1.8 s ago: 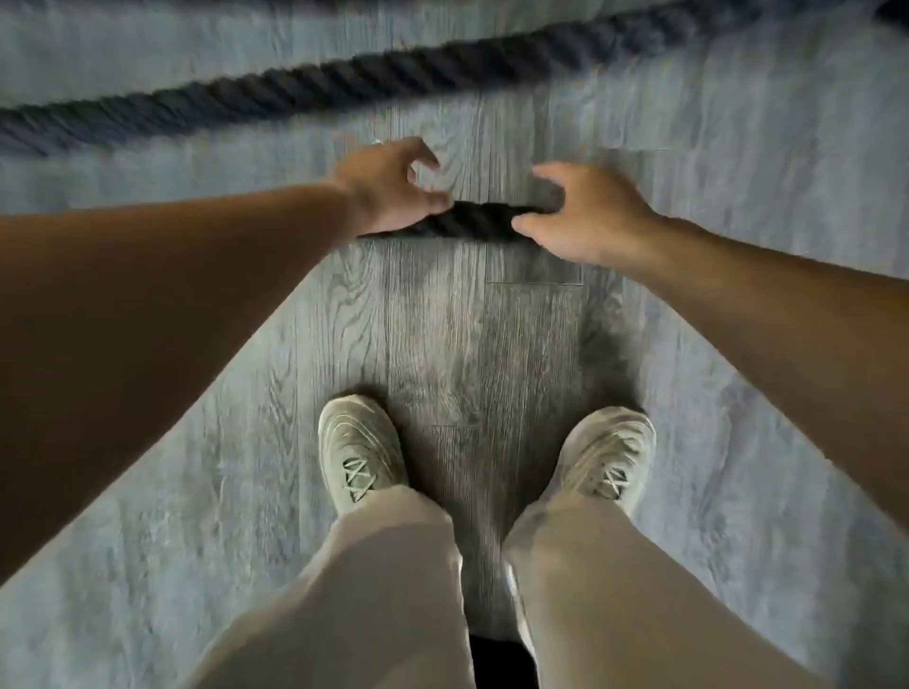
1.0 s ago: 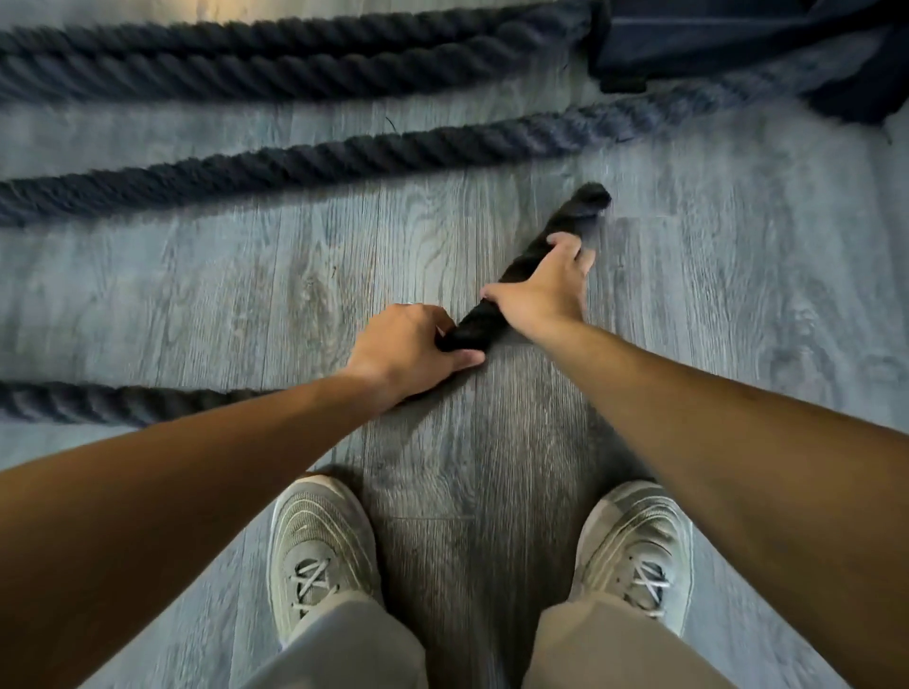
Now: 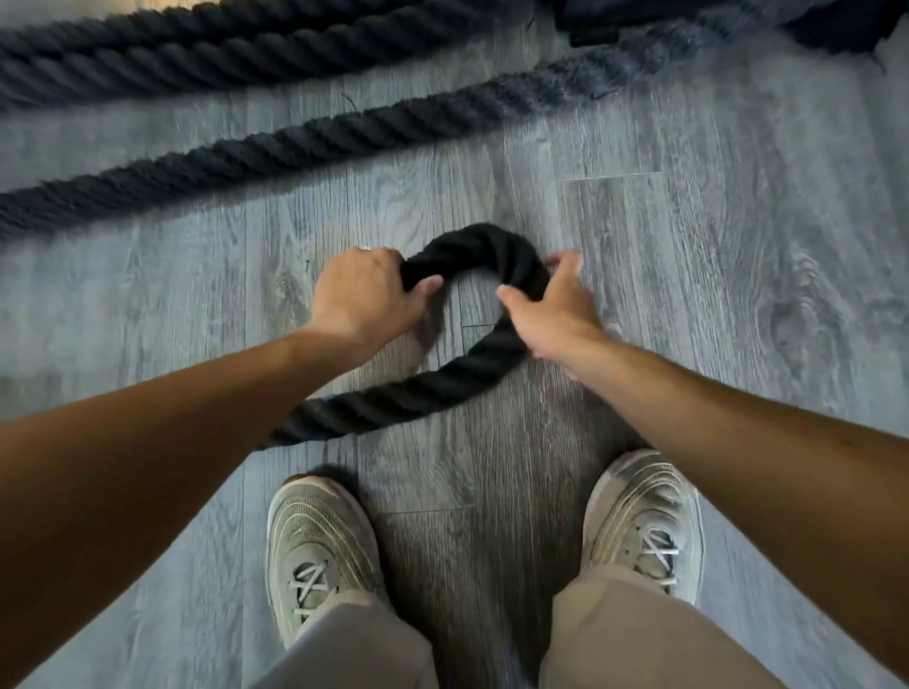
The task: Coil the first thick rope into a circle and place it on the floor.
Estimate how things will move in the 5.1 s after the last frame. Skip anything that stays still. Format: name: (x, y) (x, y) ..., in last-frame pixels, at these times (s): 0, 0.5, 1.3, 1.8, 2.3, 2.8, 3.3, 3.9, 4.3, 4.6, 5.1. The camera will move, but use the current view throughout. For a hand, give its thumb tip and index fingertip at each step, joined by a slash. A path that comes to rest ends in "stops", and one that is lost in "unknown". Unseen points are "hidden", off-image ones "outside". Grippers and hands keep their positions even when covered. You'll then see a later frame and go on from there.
thick black battle rope: (490, 359) (484, 408) (505, 411) (495, 344) (480, 333) (466, 372) (483, 368) (493, 370) (486, 368) (473, 374) (500, 351)
left hand: (436, 272)/(392, 289) (448, 333)/(455, 346) (486, 335)/(479, 341) (493, 269)/(499, 221) (432, 279)/(378, 306) (444, 269)/(376, 273) (457, 278)/(420, 230) (438, 281)/(374, 294) (459, 277)/(443, 210) (455, 275)/(430, 191) (457, 297)/(388, 244)
right hand: (505, 284)/(542, 266) (463, 395)/(528, 254) (472, 369)/(529, 314) (500, 375)/(486, 326) (510, 289)/(559, 236) (465, 328)/(537, 253) (474, 321)/(514, 212) (508, 312)/(507, 209) (489, 322)/(555, 232) (494, 341)/(585, 279) (535, 271)/(574, 183)

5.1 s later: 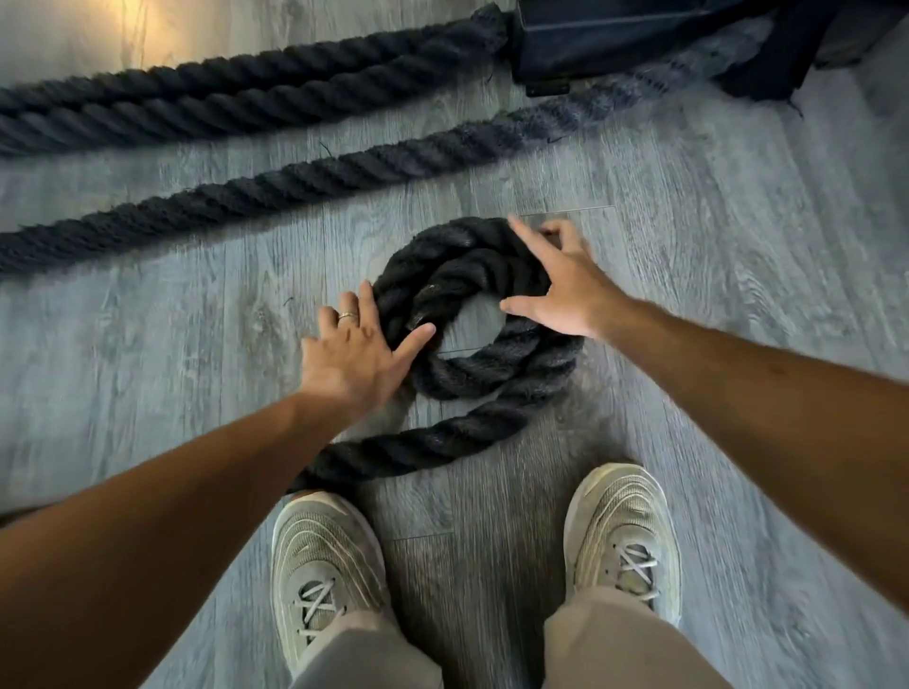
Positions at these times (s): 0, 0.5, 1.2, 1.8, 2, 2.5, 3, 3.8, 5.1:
thick black battle rope: (472, 375) (467, 382) (427, 411) (448, 368) (450, 411) (455, 348) (457, 347) (449, 354) (439, 358)
left hand: (429, 325)/(362, 276) (432, 343)/(384, 285) (407, 284)/(391, 231) (388, 283)/(324, 281) (387, 277)/(339, 249) (349, 319)/(326, 364) (356, 274)/(346, 245) (337, 301)/(317, 287) (329, 342)/(304, 295)
right hand: (501, 298)/(533, 217) (488, 329)/(562, 265) (440, 369)/(529, 296) (486, 328)/(562, 265) (493, 371)/(583, 332) (504, 256)/(549, 217) (513, 268)/(557, 225) (540, 287)/(572, 262) (547, 287)/(572, 259)

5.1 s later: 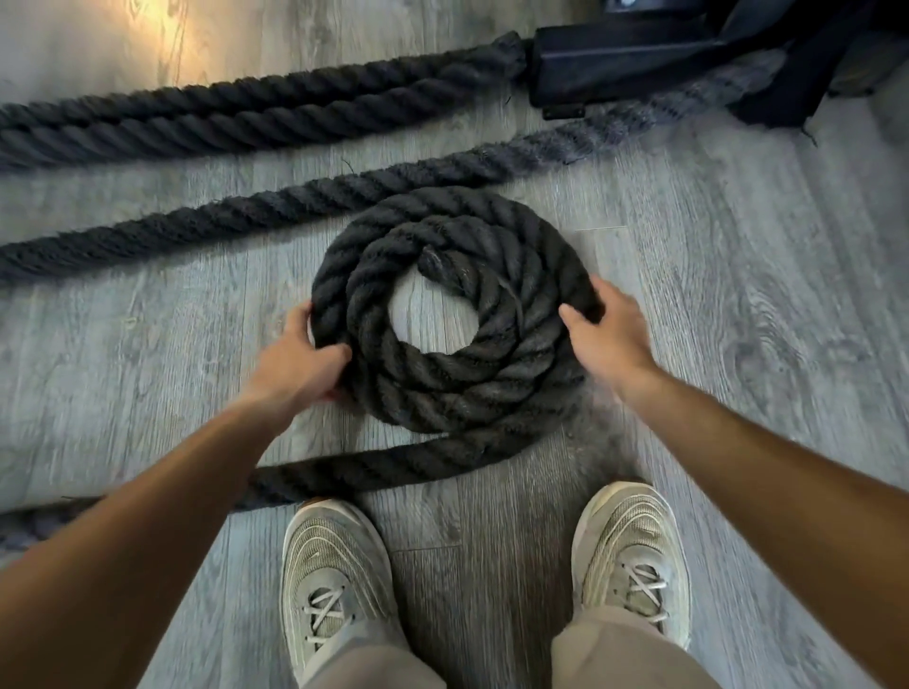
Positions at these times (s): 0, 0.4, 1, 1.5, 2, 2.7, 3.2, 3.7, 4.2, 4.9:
left hand: (345, 352)/(323, 305) (327, 301)/(312, 328) (370, 372)/(329, 321) (347, 291)/(325, 255) (365, 341)/(320, 308) (358, 363)/(302, 318) (312, 283)/(276, 243) (338, 370)/(289, 346) (309, 292)/(285, 257) (309, 284)/(286, 259)
right hand: (559, 304)/(584, 277) (565, 300)/(596, 272) (575, 262)/(585, 242) (565, 357)/(606, 328) (571, 260)/(591, 259) (560, 268)/(578, 256) (557, 362)/(601, 337) (566, 264)/(586, 238) (564, 349)/(599, 325) (561, 348)/(605, 325)

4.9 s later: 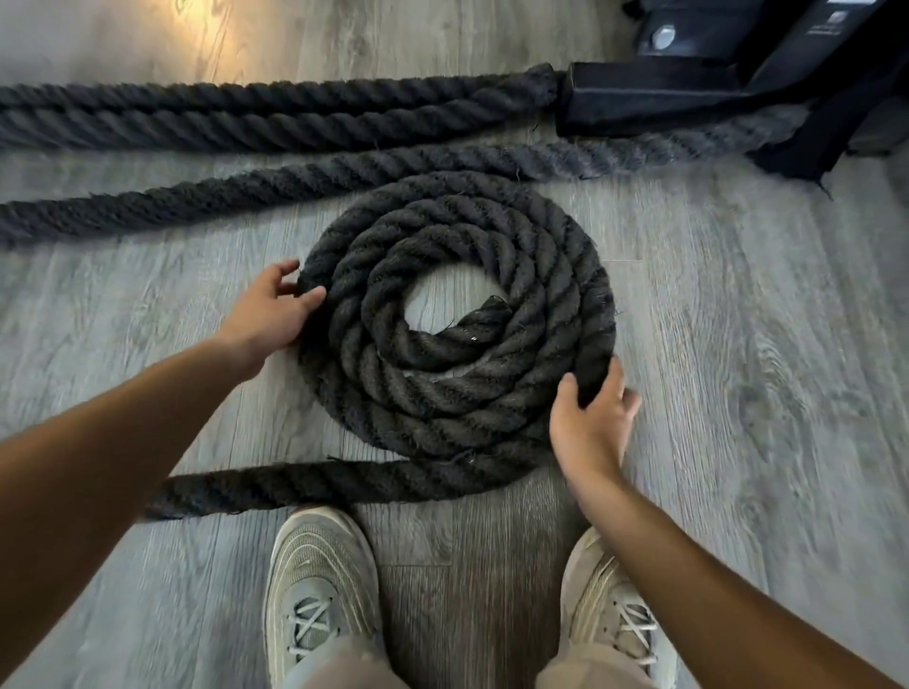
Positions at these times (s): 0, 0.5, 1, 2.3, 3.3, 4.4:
thick black battle rope: (454, 384) (450, 357) (458, 356) (458, 350) (462, 354) (477, 364)
left hand: (324, 287)/(304, 261) (334, 359)/(301, 344) (322, 284)/(305, 257) (346, 357)/(286, 297) (356, 372)/(327, 346) (359, 356)/(322, 326)
right hand: (568, 376)/(613, 357) (575, 298)/(594, 281) (568, 394)/(615, 377) (602, 312)/(628, 278) (622, 287)/(647, 261) (635, 313)/(661, 306)

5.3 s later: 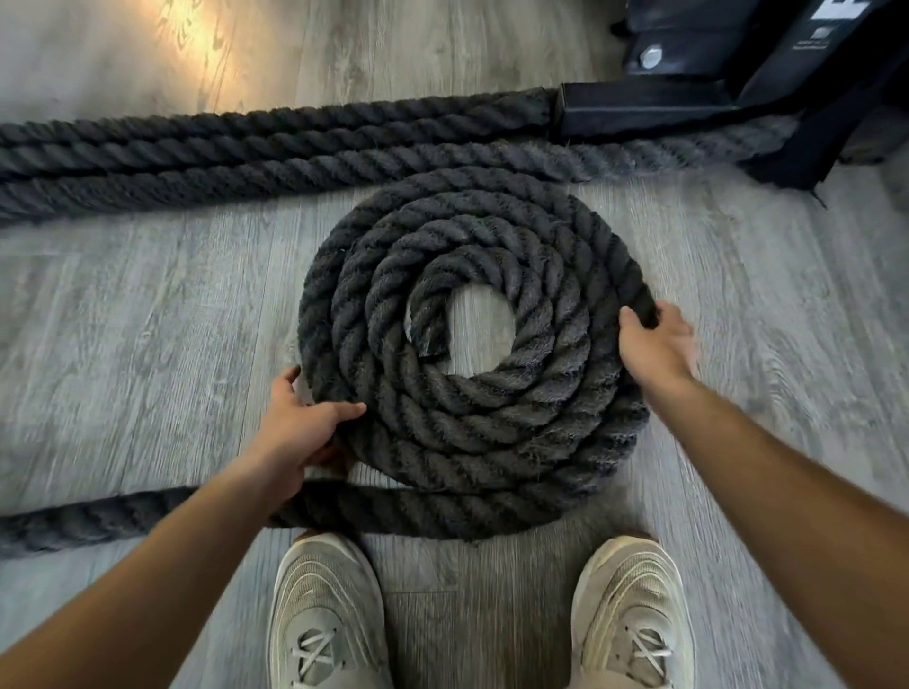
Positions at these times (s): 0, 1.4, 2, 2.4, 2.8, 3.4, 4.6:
thick black battle rope: (472, 392) (484, 395) (481, 384) (483, 384) (473, 386) (475, 385) (473, 353)
left hand: (361, 400)/(311, 364) (330, 320)/(310, 297) (348, 381)/(298, 349) (319, 329)/(301, 280) (336, 392)/(296, 336) (315, 322)/(292, 278) (315, 348)/(281, 305)
right hand: (630, 308)/(653, 298) (627, 417)/(675, 389) (646, 346)/(683, 335) (617, 417)/(670, 399) (634, 337)/(667, 306) (598, 429)/(659, 408) (621, 389)/(667, 357)

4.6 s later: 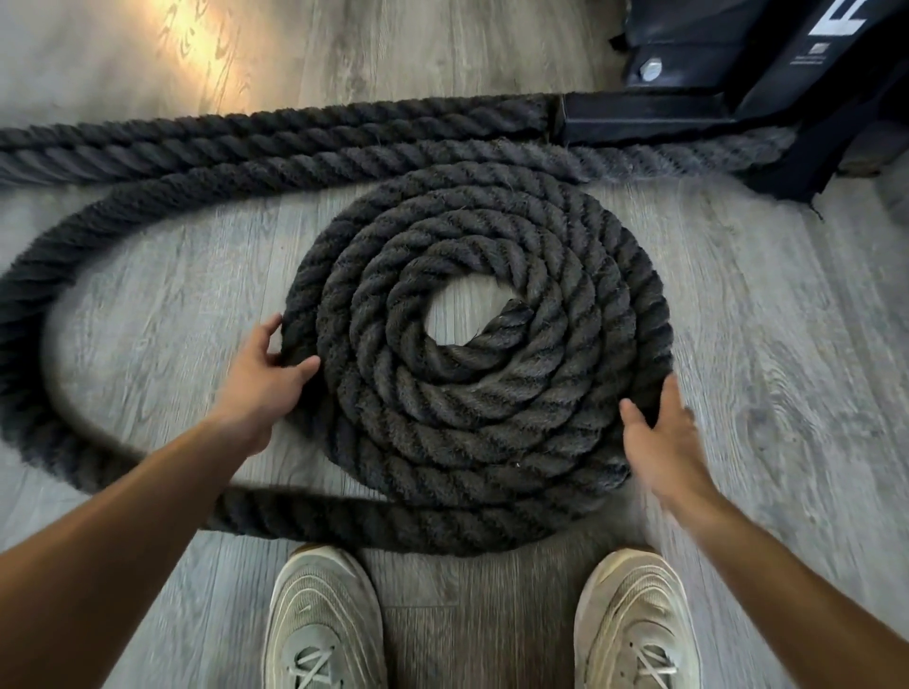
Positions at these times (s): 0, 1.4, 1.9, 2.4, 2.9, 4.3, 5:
thick black battle rope: (474, 364) (468, 377) (467, 381) (459, 381) (455, 380) (537, 406) (616, 411)
left hand: (316, 357)/(283, 315) (315, 373)/(261, 324) (316, 381)/(295, 337) (302, 342)/(276, 315) (306, 396)/(277, 358) (336, 382)/(306, 375) (452, 432)/(423, 436)
right hand: (623, 400)/(668, 368) (642, 369)/(680, 353) (646, 366)/(676, 340) (635, 391)/(670, 376) (638, 335)/(660, 305) (716, 400)/(779, 398) (820, 368)/(867, 348)

